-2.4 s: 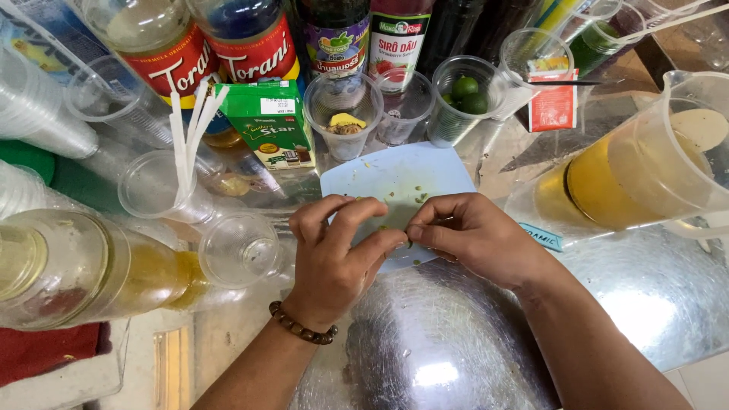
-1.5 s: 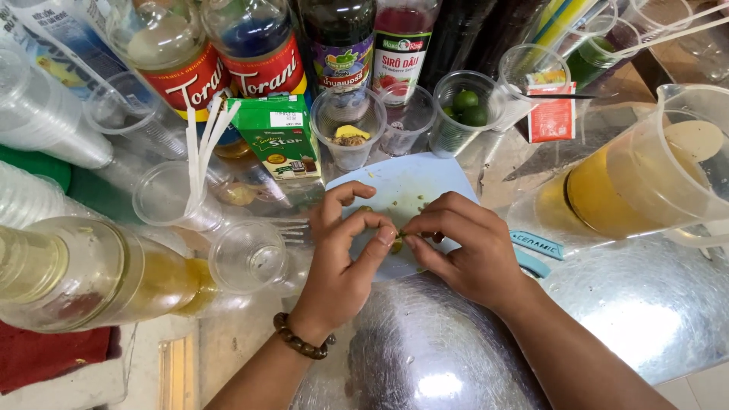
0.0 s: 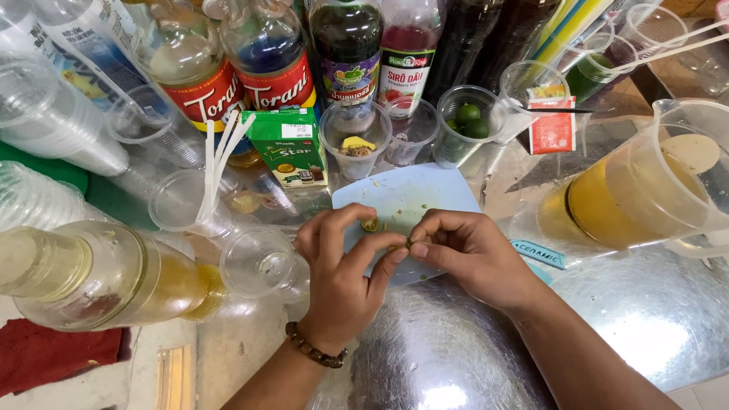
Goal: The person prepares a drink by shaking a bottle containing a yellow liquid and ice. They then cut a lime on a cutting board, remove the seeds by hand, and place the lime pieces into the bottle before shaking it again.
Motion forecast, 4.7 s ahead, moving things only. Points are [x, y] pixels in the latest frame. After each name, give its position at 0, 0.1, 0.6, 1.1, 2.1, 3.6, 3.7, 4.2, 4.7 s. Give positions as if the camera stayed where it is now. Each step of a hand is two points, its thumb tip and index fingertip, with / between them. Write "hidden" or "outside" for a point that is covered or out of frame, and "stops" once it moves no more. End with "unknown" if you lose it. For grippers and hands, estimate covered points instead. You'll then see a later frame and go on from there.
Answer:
left hand: [404, 252]/[399, 240] [404, 253]/[401, 232] [404, 252]/[409, 242] [404, 254]/[400, 251] [408, 258]/[403, 261] [404, 252]/[404, 253] [403, 249]/[403, 252] [398, 246]/[402, 248] [399, 240]/[400, 238]
right hand: [412, 249]/[411, 250] [411, 249]/[408, 251] [422, 246]/[427, 264] [414, 250]/[429, 266] [414, 265]/[414, 256] [412, 259]/[412, 252] [410, 259]/[411, 254] [414, 254]/[412, 238] [414, 250]/[414, 216]

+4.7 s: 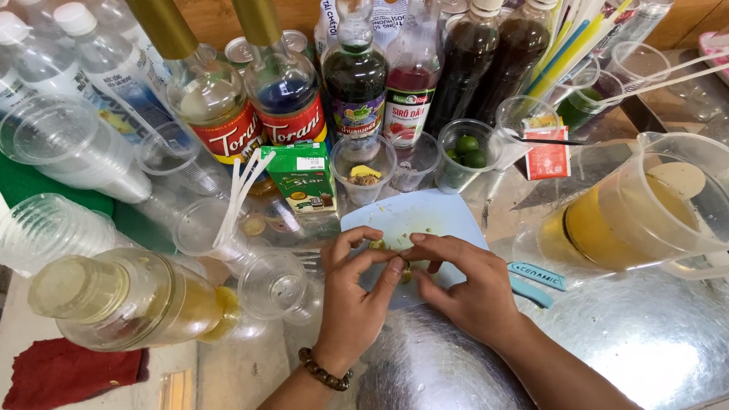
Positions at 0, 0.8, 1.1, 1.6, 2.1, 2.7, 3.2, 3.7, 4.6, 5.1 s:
small green lime piece: [404, 261] [410, 267] [409, 267] [410, 268] [418, 269] [427, 270] stops
red cloth: [73, 372] [73, 372] [73, 372] [73, 372] [73, 372] [73, 372] [68, 367] [62, 374] [87, 383] [87, 383]
left hand: [400, 261]/[401, 259] [405, 266]/[404, 260] [401, 264]/[404, 263] [405, 269]/[407, 269] [426, 296]/[430, 274] outside [45, 398]/[52, 392] [41, 398]/[48, 400] [412, 299]/[418, 283] [407, 294]/[405, 273]
right hand: [414, 270]/[413, 238] [413, 272]/[413, 270] [414, 271]/[416, 268] [416, 272]/[414, 266] [444, 266]/[431, 255] outside/[214, 407] [111, 352]/[113, 352] [98, 367]/[97, 365] [449, 260]/[438, 245] [469, 247]/[460, 237]

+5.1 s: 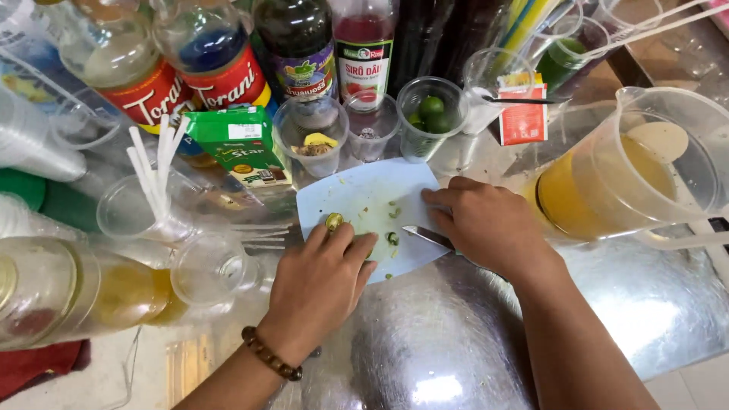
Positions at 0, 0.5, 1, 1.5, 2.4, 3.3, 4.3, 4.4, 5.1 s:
small green lime piece: [392, 238] [390, 246] [390, 244] [386, 226] [383, 227] [387, 226] [391, 246] [393, 246] [410, 224]
left hand: [370, 266]/[368, 244] [377, 247]/[360, 249] [375, 242]/[372, 230] [376, 234]/[379, 215] [372, 221]/[371, 222] [376, 228]/[372, 224] [386, 247]/[380, 258] [388, 248]/[382, 259] [372, 211]/[383, 209]
right hand: [437, 215]/[429, 204] [395, 260]/[396, 239] [402, 246]/[399, 235] [392, 228]/[389, 222] [389, 229]/[389, 229] [392, 229]/[395, 232] [392, 247]/[385, 238] [391, 247]/[386, 239] [412, 227]/[414, 229]

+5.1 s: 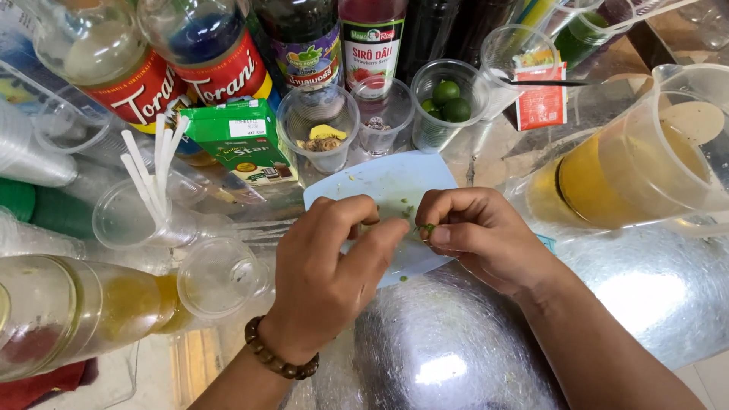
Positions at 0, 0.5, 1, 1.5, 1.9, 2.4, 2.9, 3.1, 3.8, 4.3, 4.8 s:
small green lime piece: [426, 232] [423, 250] [419, 253] [412, 240] [412, 248] [410, 238] [420, 240] [416, 242] [404, 234] [400, 236] [403, 229]
left hand: [388, 226]/[401, 224] [400, 232]/[412, 245] [407, 241]/[406, 244] [409, 240]/[405, 235] [406, 245]/[409, 253] [400, 235]/[407, 229] [406, 236]/[419, 237] [405, 233]/[411, 237] [396, 235]/[396, 228] [395, 235]/[394, 240] [399, 231]/[399, 228]
right hand: [430, 237]/[432, 239] [427, 253]/[429, 259] [427, 258]/[431, 261] [415, 243]/[415, 242] [417, 250]/[415, 236] [418, 235]/[420, 230] [417, 239]/[422, 247] [416, 241]/[418, 249] [410, 237]/[409, 222] [404, 238]/[406, 227] [409, 230]/[410, 218]

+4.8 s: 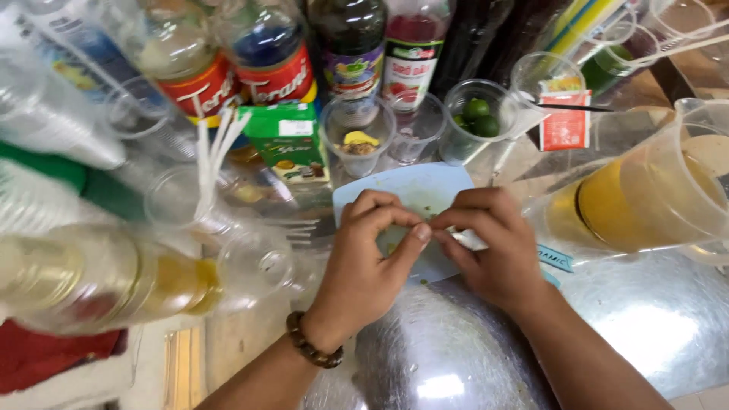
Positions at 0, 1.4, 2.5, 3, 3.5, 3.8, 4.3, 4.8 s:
small green lime piece: [431, 227] [416, 257] stops
clear shaker body with yellow liquid: [165, 282] [158, 336] [176, 373] [183, 352] [173, 350] [155, 408] outside [154, 399]
clear domed shaker strainer lid: [85, 273] [82, 309] [74, 391] [101, 386] [109, 357] outside outside [90, 386]
small clear shaker cap: [25, 271] [30, 297] [26, 382] outside [48, 357] [20, 376] outside [257, 384]
left hand: [427, 228]/[425, 227] [162, 355]/outside outside/[117, 338] outside/[141, 341] outside/[106, 335] outside outside outside/[90, 380]
right hand: [434, 231]/[435, 220] outside outside outside outside/[47, 321] outside unknown

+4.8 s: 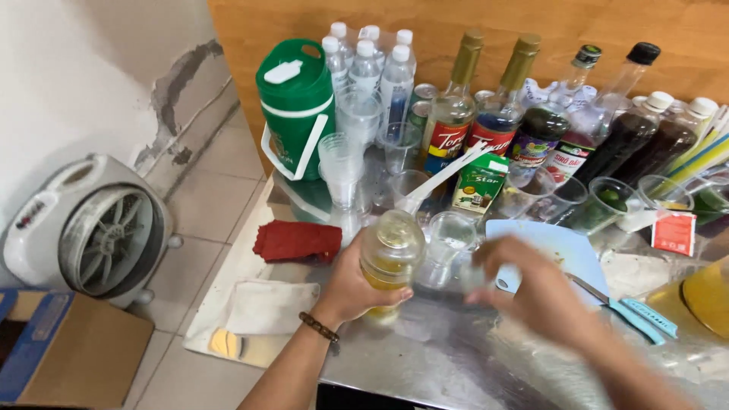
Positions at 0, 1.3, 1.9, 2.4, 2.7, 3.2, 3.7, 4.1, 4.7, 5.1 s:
small green lime piece: [556, 267] [556, 267] [556, 267] [556, 267] [556, 267] [556, 267] [556, 267] [556, 267] [552, 264] [532, 242]
clear shaker body with yellow liquid: [385, 279] [419, 285] [431, 305] [453, 308] [460, 300] [467, 305] [425, 268] [393, 264] [411, 280] [429, 291]
clear domed shaker strainer lid: [393, 240] [430, 258] [452, 244] [476, 238] [498, 228] [526, 269] [614, 293] [612, 320] stops
small clear shaker cap: [474, 277] hidden [475, 305] stops
left hand: [413, 295]/[396, 236] [445, 315]/[415, 255] [449, 318]/[460, 255] [464, 326]/[504, 251] [468, 322]/[510, 261] [481, 336]/[497, 274] [447, 307]/[431, 236] [423, 297]/[392, 239] [440, 311]/[403, 244] [453, 315]/[422, 254]
right hand: [468, 302]/[487, 285] [394, 294]/[429, 211] [437, 286]/[448, 189] [466, 283]/[450, 209] [513, 283]/[462, 176] [527, 312]/[492, 253] [606, 307]/[625, 256] [594, 353]/[629, 324] [556, 271]/[552, 260] [522, 248]/[517, 250]

